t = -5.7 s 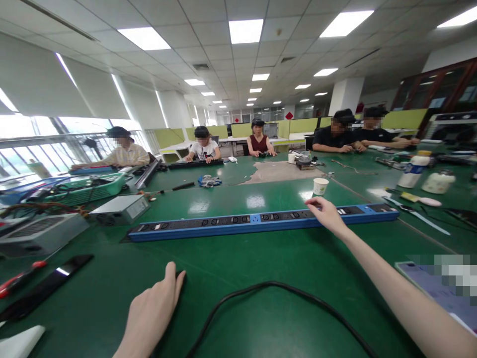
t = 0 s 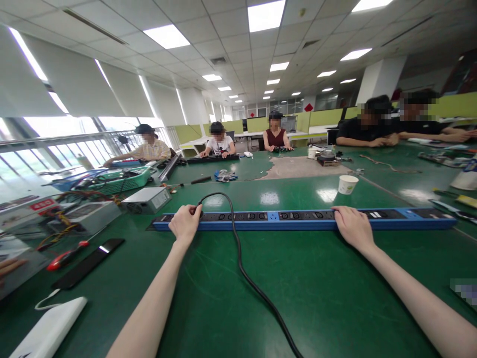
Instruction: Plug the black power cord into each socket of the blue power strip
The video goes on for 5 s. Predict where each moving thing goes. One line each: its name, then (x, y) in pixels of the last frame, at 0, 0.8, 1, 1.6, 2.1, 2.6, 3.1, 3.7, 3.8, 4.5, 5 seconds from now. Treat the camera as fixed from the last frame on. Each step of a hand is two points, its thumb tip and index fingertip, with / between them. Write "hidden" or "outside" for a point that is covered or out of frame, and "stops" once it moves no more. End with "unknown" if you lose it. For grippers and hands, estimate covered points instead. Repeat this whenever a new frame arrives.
black power cord: (239, 254) (240, 253) (241, 252) (245, 255) (245, 258) (239, 253) (244, 253) (249, 254) (249, 254) (246, 249) (258, 251)
left hand: (200, 206)/(197, 209) (201, 204)/(197, 208) (203, 205)/(199, 208) (204, 210)/(201, 210) (202, 211)/(198, 214) (203, 200)/(198, 203) (211, 208)/(206, 211) (213, 210)/(209, 214) (214, 211)/(209, 214) (211, 200)/(208, 200) (224, 204)/(225, 200)

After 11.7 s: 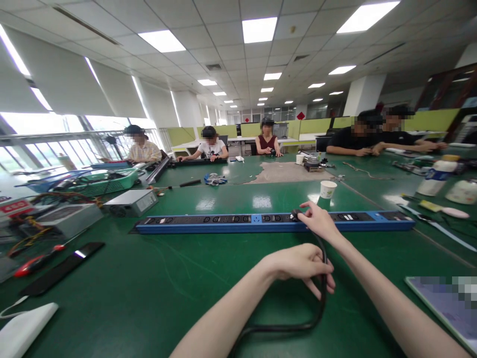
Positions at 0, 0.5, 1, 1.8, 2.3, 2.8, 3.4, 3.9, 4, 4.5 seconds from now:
black power cord: (323, 301) (318, 284) (311, 283) (309, 280) (336, 279) (325, 272) (263, 249) (296, 247) (321, 247) (263, 252)
left hand: (336, 273)/(334, 280) (271, 222)/(271, 212) (270, 226)/(270, 214) (270, 226)/(270, 214) (269, 226)/(270, 214) (325, 239)/(330, 247) (286, 200)/(288, 212) (321, 276)/(331, 274) (334, 344)/(347, 348) (258, 189)/(265, 193)
right hand: (300, 214)/(300, 209) (297, 215)/(296, 212) (290, 214)/(291, 212) (291, 206)/(293, 206) (318, 210)/(319, 208) (311, 203)/(309, 202) (323, 215)/(309, 225) (340, 194)/(328, 196) (345, 182)/(335, 183) (318, 191)/(315, 191)

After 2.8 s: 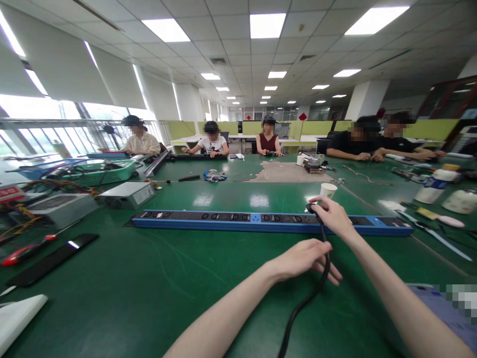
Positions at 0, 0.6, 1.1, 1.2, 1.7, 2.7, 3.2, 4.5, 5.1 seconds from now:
black power cord: (325, 275) (264, 250) (299, 250) (325, 251) (263, 253) (257, 256) (256, 255) (266, 254) (260, 256)
left hand: (327, 243)/(332, 251) (291, 201)/(292, 213) (326, 282)/(335, 280) (340, 354)/(351, 357) (261, 188)/(268, 193) (252, 218)/(256, 214) stops
right hand: (313, 205)/(311, 204) (327, 218)/(311, 227) (346, 198)/(333, 199) (351, 186)/(341, 186) (321, 194)/(317, 193) (301, 206)/(303, 211) (302, 207)/(306, 213) (341, 211)/(341, 210) (344, 206)/(342, 209)

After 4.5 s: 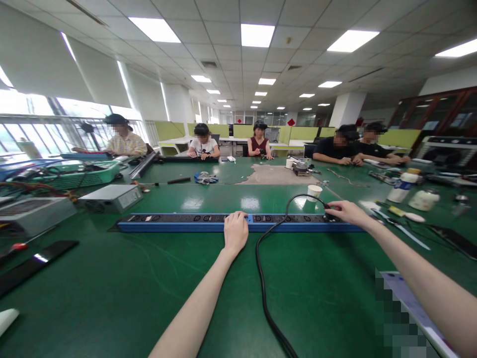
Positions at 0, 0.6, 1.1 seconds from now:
right hand: (325, 210)/(326, 209) (327, 206)/(326, 208) (323, 220)/(320, 215)

